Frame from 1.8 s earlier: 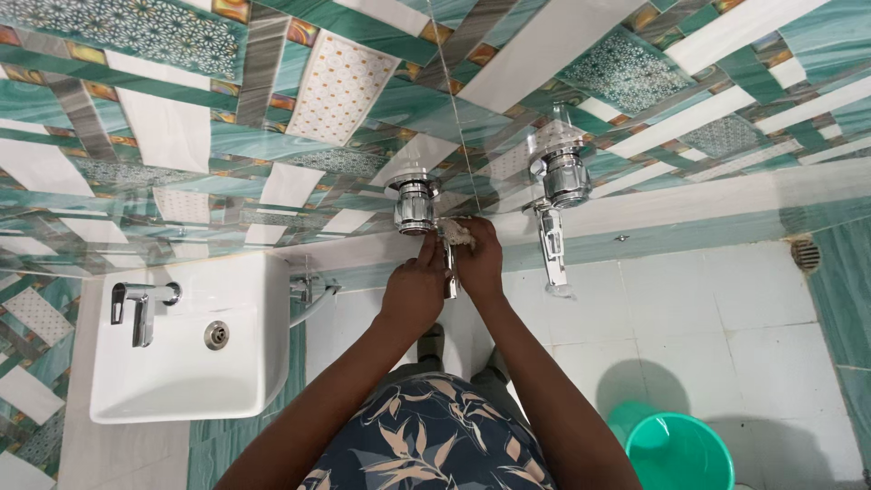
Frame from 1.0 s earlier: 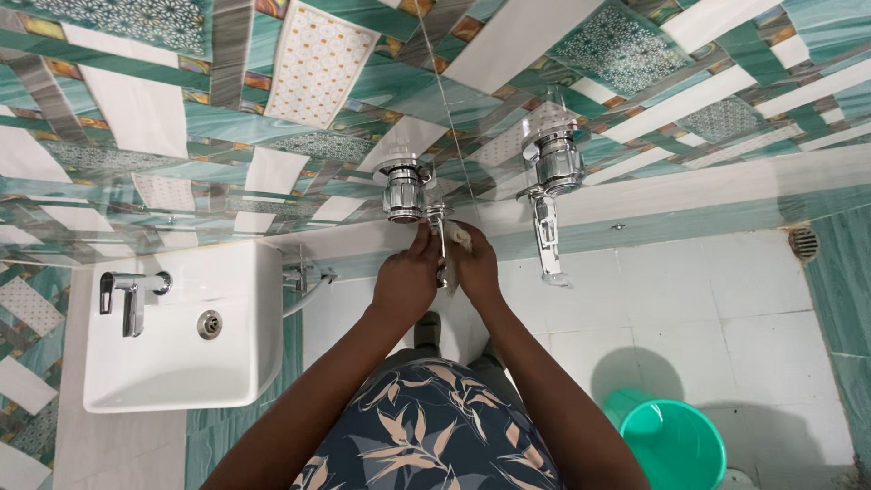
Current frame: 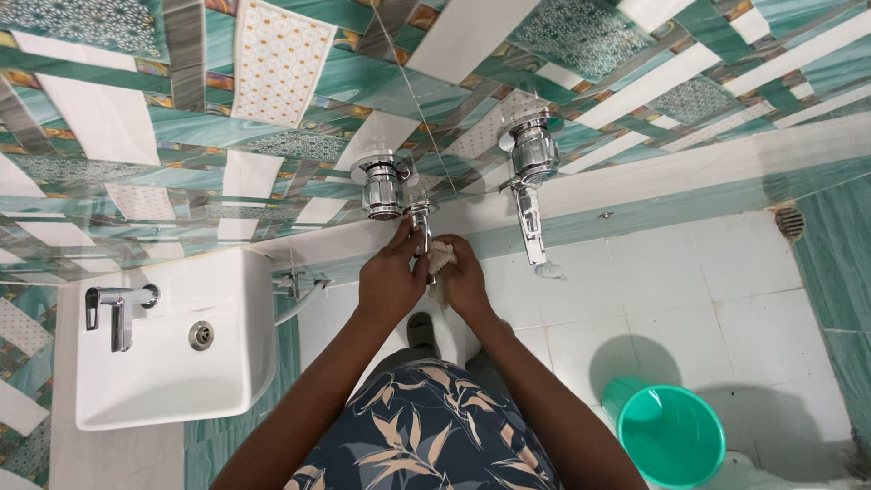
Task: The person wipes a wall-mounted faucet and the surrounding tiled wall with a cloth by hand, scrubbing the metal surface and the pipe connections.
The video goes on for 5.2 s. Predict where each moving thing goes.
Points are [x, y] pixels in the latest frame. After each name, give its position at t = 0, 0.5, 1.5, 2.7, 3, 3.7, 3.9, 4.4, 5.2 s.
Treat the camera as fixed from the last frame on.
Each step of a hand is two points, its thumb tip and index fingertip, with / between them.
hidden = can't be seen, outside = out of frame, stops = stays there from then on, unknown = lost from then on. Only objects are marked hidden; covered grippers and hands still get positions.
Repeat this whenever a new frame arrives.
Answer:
beige knitted cloth: [441, 255] [445, 252] [447, 217] [436, 271] [433, 270] [431, 272] [435, 277] [428, 273] [442, 281]
left hand: [424, 260]/[418, 233] [426, 261]/[421, 232] [427, 260]/[422, 233] [407, 270]/[422, 235] [411, 268]/[422, 234] [415, 254]/[421, 250] [421, 263]/[428, 261] [428, 262]/[436, 253] [448, 272]/[451, 260]
right hand: [447, 268]/[437, 241] [448, 258]/[443, 231] [447, 221]/[450, 210] [431, 281]/[440, 253] [430, 288]/[432, 252] [416, 284]/[428, 253] [418, 298]/[432, 262] [402, 297]/[424, 258] [433, 312]/[434, 289]

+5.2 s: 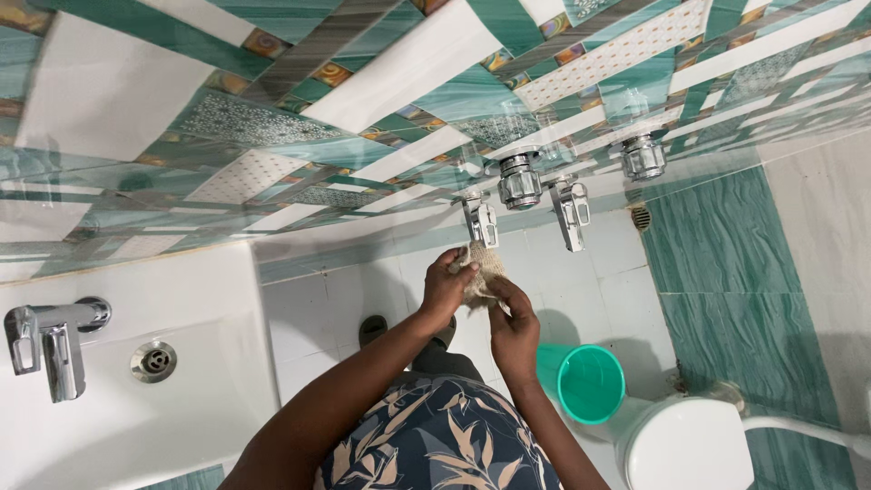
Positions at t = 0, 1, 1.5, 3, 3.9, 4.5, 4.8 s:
beige knitted cloth: [480, 274] [473, 248] [477, 256] [490, 274] [496, 221] [489, 213] [489, 213]
left hand: [477, 265]/[472, 253] [463, 233]/[463, 223] [466, 241]/[466, 231] [477, 269]/[481, 261] [482, 233]/[489, 235] stops
right hand: [489, 302]/[488, 281] [477, 297]/[483, 264] [480, 294]/[498, 258] [473, 292]/[495, 266] [489, 213]/[506, 202] [483, 214]/[497, 213] [483, 208]/[498, 206]

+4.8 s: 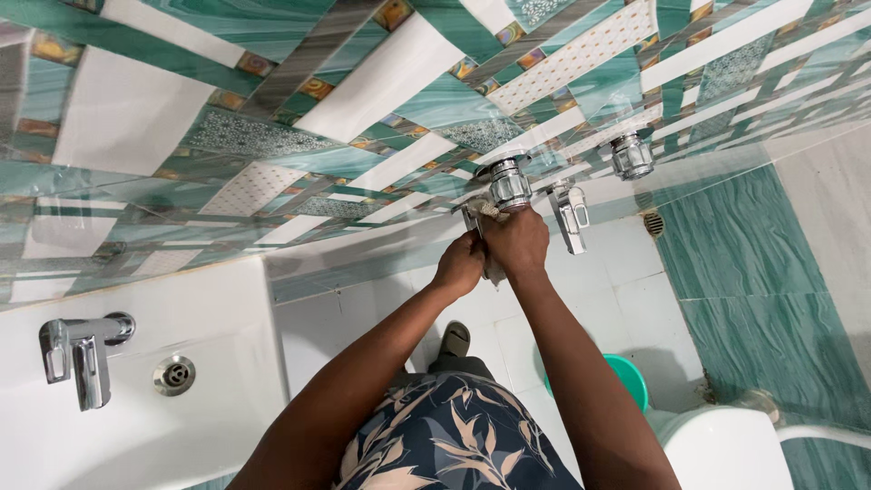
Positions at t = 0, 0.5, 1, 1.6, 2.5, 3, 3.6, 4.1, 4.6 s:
beige knitted cloth: [490, 222] [492, 227] [503, 242] [491, 230] [474, 232] [475, 276] [457, 283] [466, 268] [472, 273]
left hand: [481, 244]/[488, 247] [481, 246]/[478, 242] [471, 254]/[468, 243] [492, 257]/[479, 228] [478, 265]/[473, 230] [476, 264]/[479, 228] [480, 259]/[481, 226] [480, 263]/[480, 231] [490, 272]/[490, 236]
right hand: [484, 218]/[499, 215] [488, 218]/[501, 206] [502, 219]/[503, 204] [487, 223]/[482, 218] [477, 229]/[479, 222] [480, 252]/[470, 246] [456, 252]/[442, 252] [464, 233]/[452, 236] [479, 244]/[469, 233]

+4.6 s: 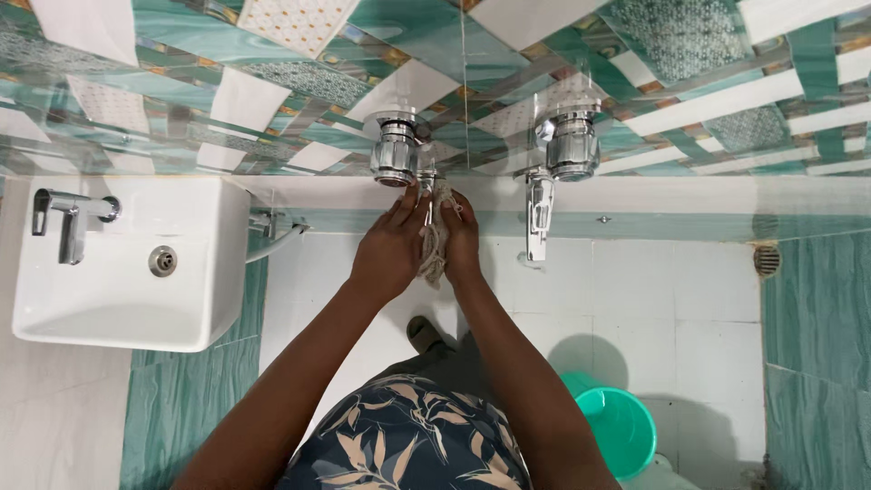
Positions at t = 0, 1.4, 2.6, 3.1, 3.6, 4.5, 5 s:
beige knitted cloth: [435, 237] [435, 254] [450, 239] [451, 215] [453, 237] [417, 256] [440, 223]
left hand: [419, 236]/[426, 195] [425, 258]/[423, 248] [453, 245]/[434, 226] [458, 223]/[429, 200] [447, 212]/[434, 226] [441, 216]/[406, 198] [444, 239]/[415, 222]
right hand: [449, 207]/[448, 193] [483, 278]/[457, 260] [518, 267]/[502, 261] [521, 273]/[508, 267] [530, 273]/[517, 267] [519, 267]/[508, 264] [525, 261]/[513, 255]

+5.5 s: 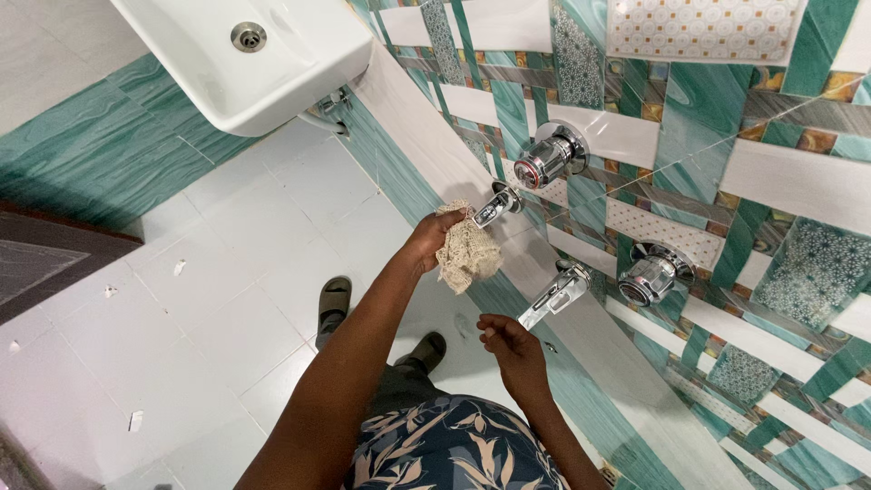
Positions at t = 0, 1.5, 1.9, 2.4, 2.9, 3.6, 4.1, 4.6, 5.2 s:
beige knitted cloth: [465, 252] [470, 194] [490, 237] [531, 362] [666, 385] [642, 316] [640, 318] [648, 323] [644, 315]
left hand: [461, 212]/[469, 224] [493, 214]/[504, 202] [492, 219]/[477, 192] [539, 329]/[545, 309] [591, 315]/[604, 283] [624, 322]/[638, 292] [628, 341]/[637, 300] [625, 340]/[637, 306] [625, 336]/[629, 303]
right hand: [488, 330]/[482, 318] [487, 330]/[481, 318] [511, 334]/[507, 316] [543, 345]/[549, 323] [630, 371]/[679, 356] [646, 337]/[664, 303] [638, 339]/[657, 306] [644, 349]/[660, 313] [642, 339]/[657, 301]

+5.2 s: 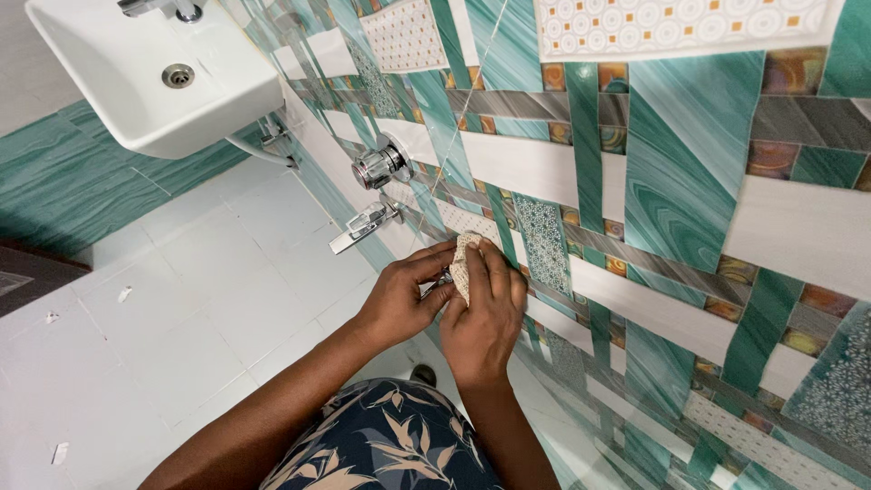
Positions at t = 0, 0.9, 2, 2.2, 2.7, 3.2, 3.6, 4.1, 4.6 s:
beige knitted cloth: [464, 265] [469, 251] [477, 290] [477, 282] [481, 296] [480, 299] [475, 292] [454, 281] [446, 310]
left hand: [451, 289]/[460, 258] [459, 286]/[461, 250] [459, 288]/[465, 250] [459, 286]/[466, 248] [464, 290]/[468, 253] [461, 291]/[467, 252] [459, 290]/[464, 252] [400, 280]/[426, 271] [430, 297]/[433, 294]
right hand: [466, 292]/[473, 249] [474, 284]/[475, 241] [485, 311]/[490, 270] [482, 309]/[485, 268] [486, 312]/[493, 273] [480, 303]/[493, 284] [478, 307]/[486, 278] [431, 309]/[431, 279] [456, 343]/[458, 307]

